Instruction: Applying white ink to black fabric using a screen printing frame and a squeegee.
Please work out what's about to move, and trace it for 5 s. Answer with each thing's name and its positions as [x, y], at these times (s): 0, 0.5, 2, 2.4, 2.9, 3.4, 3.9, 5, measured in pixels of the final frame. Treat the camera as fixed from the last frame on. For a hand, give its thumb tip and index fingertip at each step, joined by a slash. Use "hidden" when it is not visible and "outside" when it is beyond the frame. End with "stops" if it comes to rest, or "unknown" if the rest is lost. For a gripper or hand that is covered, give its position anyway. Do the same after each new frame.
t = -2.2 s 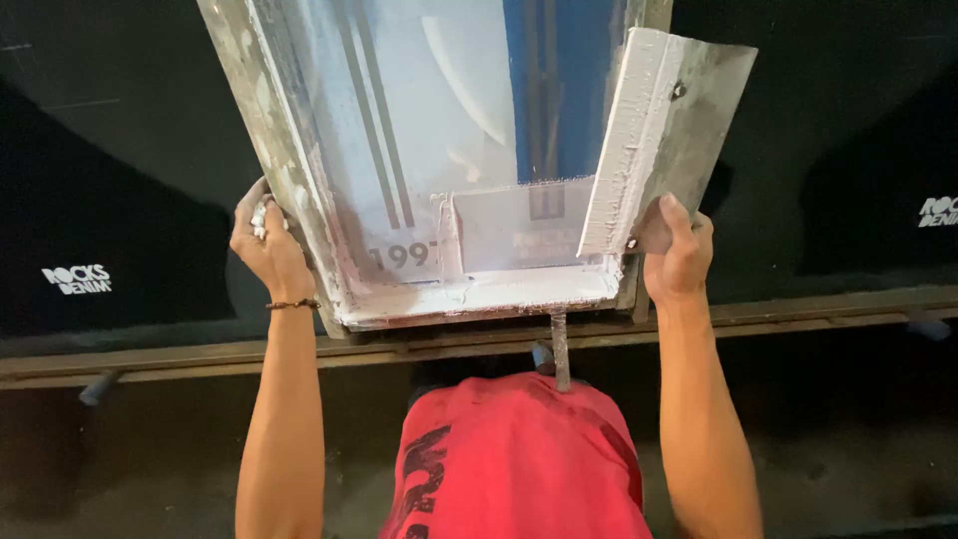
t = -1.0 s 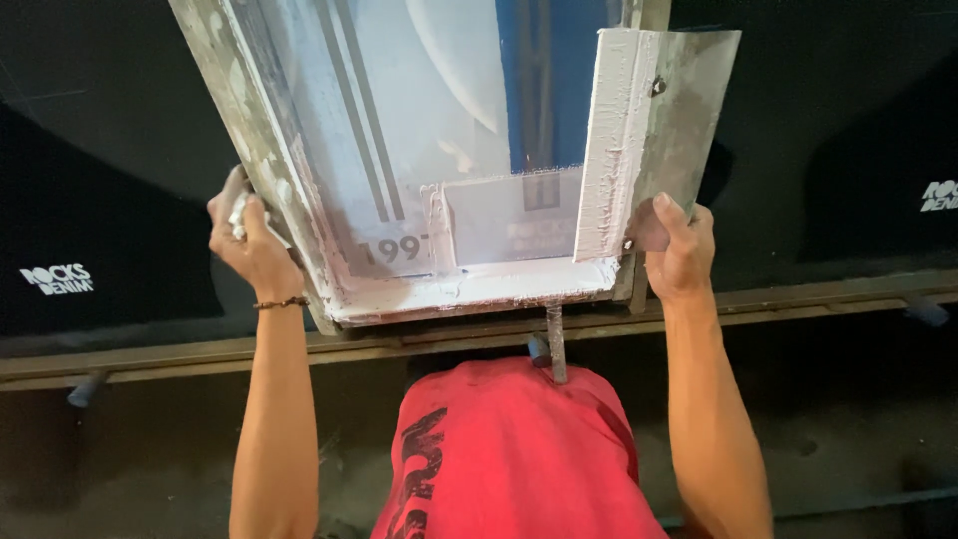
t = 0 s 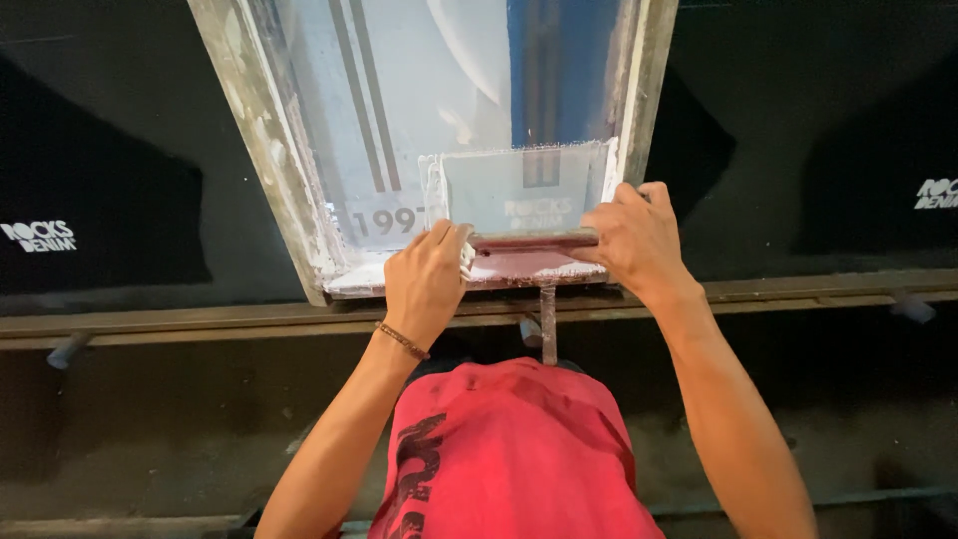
screen printing frame: [445, 123] [445, 123] [445, 123] [445, 123] [445, 123] [445, 123] [445, 123] [439, 98]
metal-handled squeegee: [533, 244] [529, 243] [534, 204] [531, 267] [531, 289] [527, 298] [640, 186] [656, 169]
small crumpled white rag: [465, 258] [455, 247] [456, 264] [464, 325] [465, 340] [451, 347] [263, 249] [277, 248]
left hand: [463, 252]/[465, 234] [461, 249]/[461, 226] [454, 225]/[468, 213] [460, 296]/[474, 277] [461, 313]/[476, 297] [459, 317]/[470, 299] [262, 220]/[267, 204] [276, 210]/[271, 188]
right hand: [562, 253]/[597, 235] [559, 256]/[595, 239] [590, 187]/[593, 193] [595, 267]/[585, 262] [593, 279]/[581, 279] [586, 292]/[587, 295] [646, 223]/[654, 232] [645, 202]/[652, 228]

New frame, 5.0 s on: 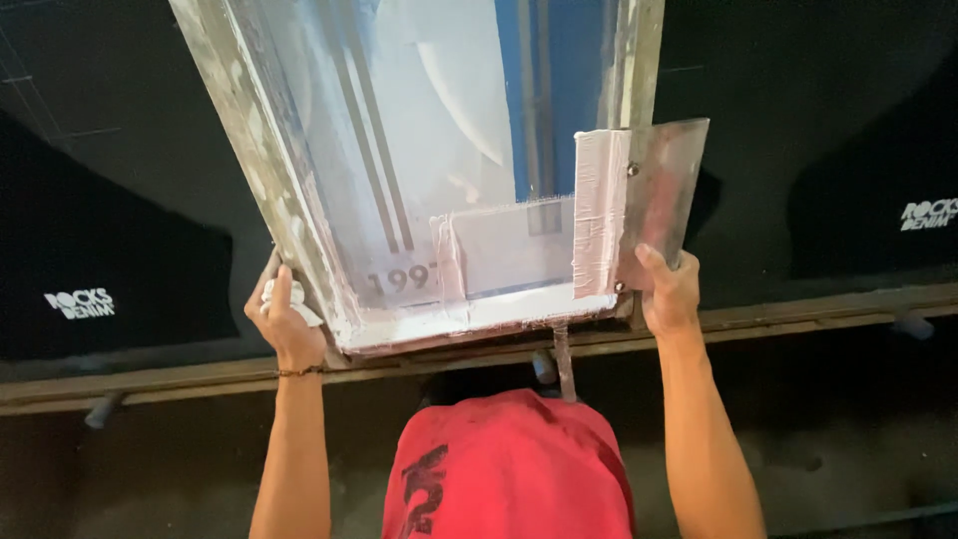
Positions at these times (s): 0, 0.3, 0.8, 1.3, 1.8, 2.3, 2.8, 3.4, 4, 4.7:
screen printing frame: [437, 165] [435, 165] [430, 207] [441, 173] [456, 154] [458, 157] [456, 160] [448, 171] stops
metal-handled squeegee: [636, 210] [643, 205] [642, 197] [651, 217] [650, 217] [643, 197] [667, 193] [659, 203] [651, 204] [645, 200]
left hand: [287, 266]/[280, 245] [282, 267]/[278, 243] [264, 273]/[263, 238] [273, 285]/[268, 256] [272, 278]/[274, 248] [272, 279]/[273, 251] [290, 269]/[285, 235] [293, 253]/[278, 228] stops
right hand: [629, 239]/[637, 263] [638, 239]/[646, 262] [638, 249]/[636, 234] [641, 269]/[643, 253] [651, 266]/[653, 255] [655, 251]/[657, 243] [660, 248]/[656, 236] [645, 243]/[643, 260] [638, 243]/[641, 265] [631, 235]/[643, 271]

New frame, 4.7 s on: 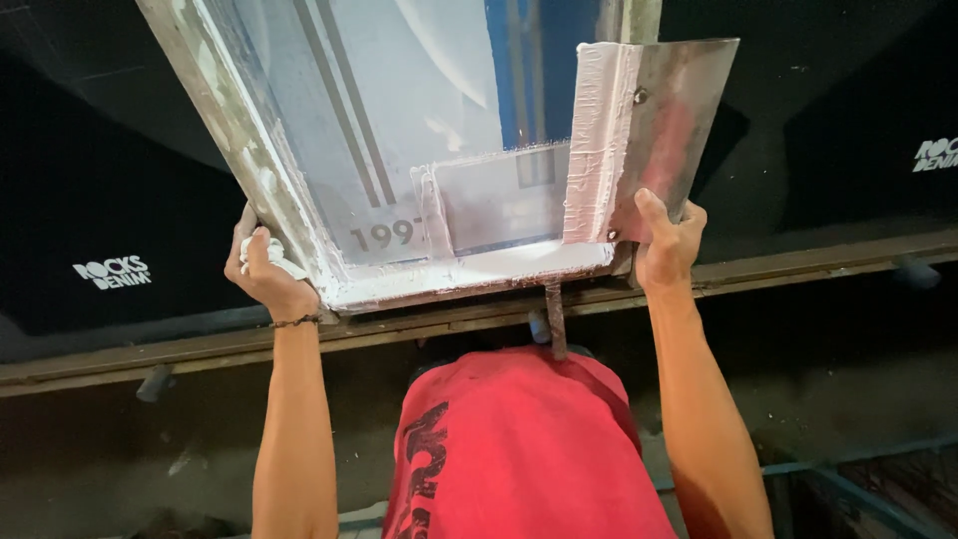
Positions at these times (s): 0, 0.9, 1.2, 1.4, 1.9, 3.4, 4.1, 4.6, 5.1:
screen printing frame: [427, 123] [425, 129] [425, 129] [425, 129] [425, 129] [425, 129] [425, 129] [425, 129] [407, 92]
metal-handled squeegee: [648, 142] [520, 249] [521, 244] [522, 242] [526, 204] [525, 276] [526, 294] [563, 235] [648, 178]
small crumpled white rag: [272, 256] [446, 274] [453, 268] [447, 264] [444, 249] [464, 335] [466, 352] [313, 306] [246, 258]
left hand: [266, 222]/[245, 195] [470, 266]/[463, 238] [465, 260]/[461, 238] [465, 256]/[462, 237] [457, 224]/[462, 199] [463, 306]/[468, 295] [465, 321]/[474, 305] [322, 269]/[329, 269] [250, 235]/[247, 210]
right hand: [633, 183]/[646, 223] [545, 248]/[584, 236] [560, 250]/[589, 232] [560, 256]/[590, 234] [548, 210]/[591, 189] [579, 270]/[574, 262] [578, 286]/[574, 285] [599, 251]/[618, 256] [638, 213]/[649, 234]

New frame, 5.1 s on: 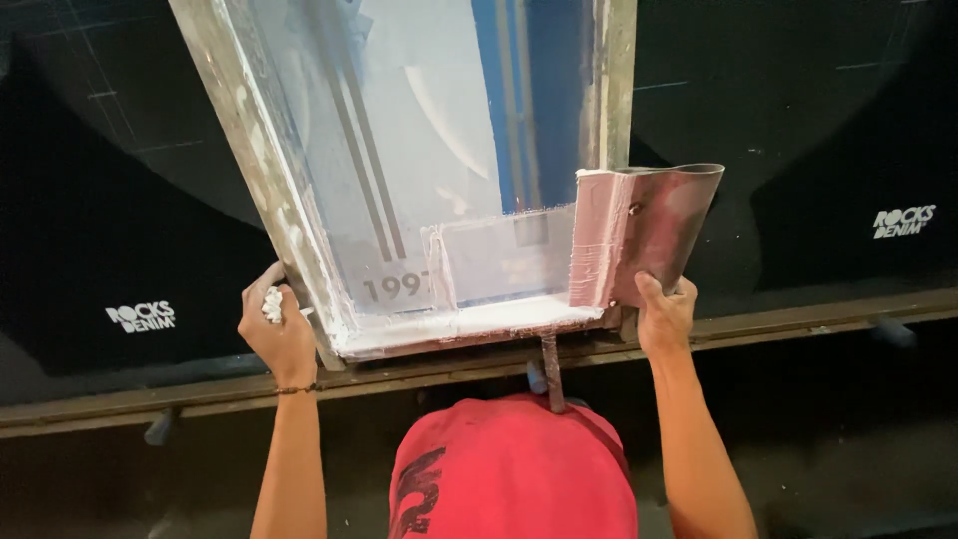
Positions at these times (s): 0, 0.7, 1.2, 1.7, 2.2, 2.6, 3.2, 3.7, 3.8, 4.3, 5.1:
screen printing frame: [430, 168] [425, 165] [421, 173] [427, 186] [427, 173] [415, 173] [430, 199] [432, 194] [428, 192] [425, 188] [431, 194]
metal-handled squeegee: [641, 240] [641, 239] [626, 226] [629, 225] [628, 217] [615, 202] [639, 213] [636, 223] [634, 226] [638, 224] [608, 229]
left hand: [280, 285]/[279, 262] [294, 281]/[283, 259] [279, 277]/[266, 250] [282, 279]/[264, 255] [282, 282]/[271, 253] [276, 281]/[268, 253] [284, 276]/[267, 249] [289, 273]/[274, 245] [293, 272]/[272, 245] [291, 272]/[269, 247] [256, 286]/[252, 268]
right hand: [633, 271]/[643, 290] [639, 264]/[643, 286] [640, 260]/[623, 246] [637, 246]/[651, 282] [637, 247]/[650, 277] [625, 238]/[641, 265] [635, 249]/[640, 283] [630, 258]/[629, 279] [630, 259]/[631, 285] [633, 257]/[635, 287] [615, 256]/[631, 296]

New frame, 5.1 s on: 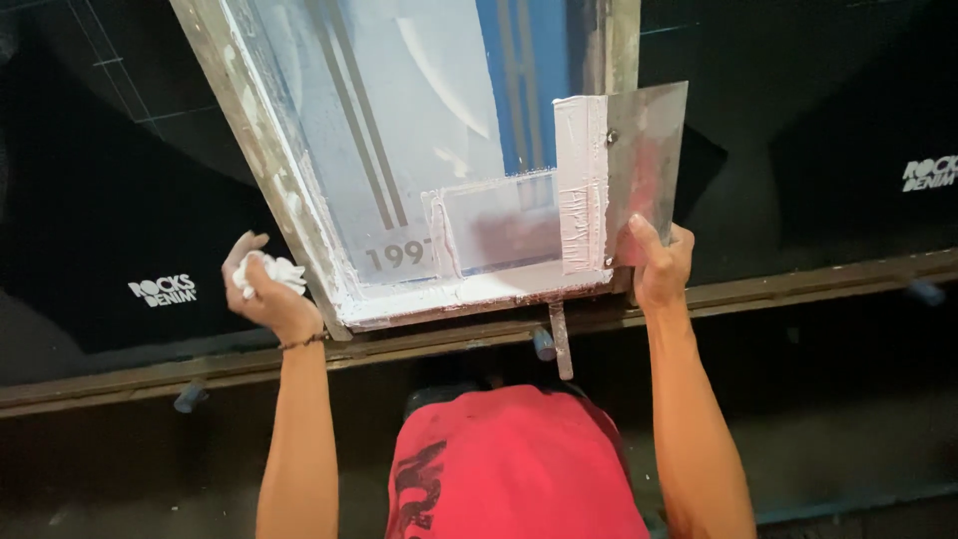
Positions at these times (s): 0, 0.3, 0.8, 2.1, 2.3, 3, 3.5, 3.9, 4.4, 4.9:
screen printing frame: [430, 147] [441, 139] [445, 139] stops
metal-handled squeegee: [618, 180] [621, 175] [633, 164] [540, 240] [514, 253] [526, 258] [533, 221] [539, 249] [541, 272] [539, 246]
small crumpled white rag: [269, 275] [279, 328] [294, 311] [435, 274] [437, 275] [458, 279] [454, 262] [477, 308] [475, 323] [475, 302]
left hand: [255, 249]/[251, 231] [236, 307]/[260, 295] [308, 287]/[319, 301] [461, 252]/[445, 212] [461, 259]/[454, 229] [473, 273]/[465, 254] [474, 245]/[471, 224] [478, 279]/[479, 271] [483, 296]/[484, 286] [478, 274]/[481, 267]
right hand: [626, 209]/[643, 251] [624, 209]/[632, 240] [646, 211]/[638, 219] [571, 242]/[601, 244] [549, 251]/[578, 245] [565, 256]/[591, 249] [571, 210]/[601, 207] [594, 229]/[591, 236] [587, 257]/[595, 263] [592, 223]/[591, 234]

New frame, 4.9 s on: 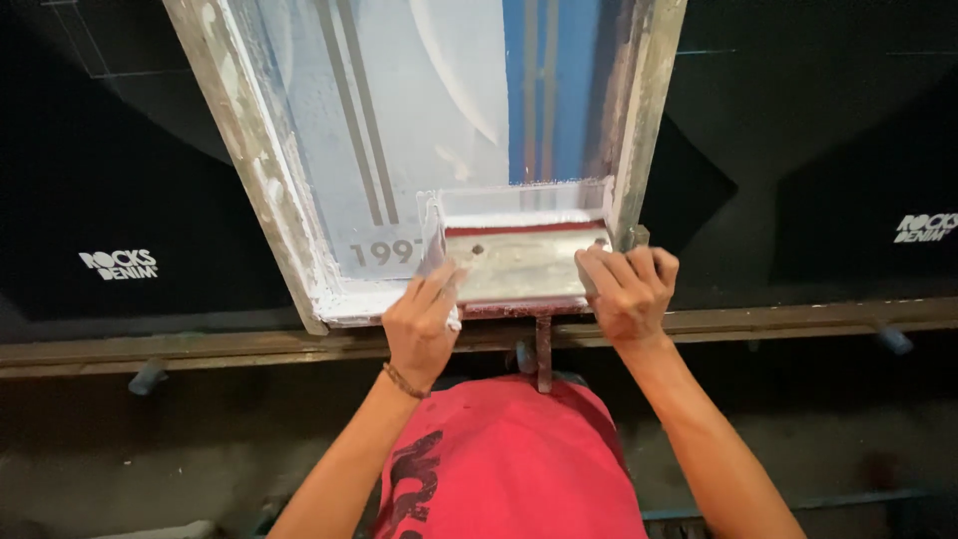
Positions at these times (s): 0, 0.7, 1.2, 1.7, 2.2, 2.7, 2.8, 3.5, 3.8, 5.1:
screen printing frame: [442, 147] [442, 147] [442, 147] [442, 147] [423, 125] [412, 120] [410, 118] [402, 114] [412, 111] [419, 128]
metal-handled squeegee: [527, 264] [527, 303] [530, 310] [565, 249] [660, 197] [657, 191] [651, 191] [642, 193] [661, 195] [657, 192]
small crumpled white rag: [452, 317] [458, 355] [459, 361] [306, 305] [260, 268] [261, 276] stops
left hand: [458, 287]/[462, 280] [459, 326]/[470, 309] [468, 329]/[472, 316] [316, 264]/[330, 262] [253, 246]/[255, 221] [254, 247]/[249, 219] stops
right hand: [586, 246]/[583, 257] [571, 294]/[577, 295] [587, 306]/[578, 302] [602, 276]/[615, 276] [631, 237]/[639, 247] [635, 230]/[643, 245] [636, 228]/[642, 247] [635, 233]/[638, 240] [648, 230]/[644, 251] [649, 233]/[645, 253]

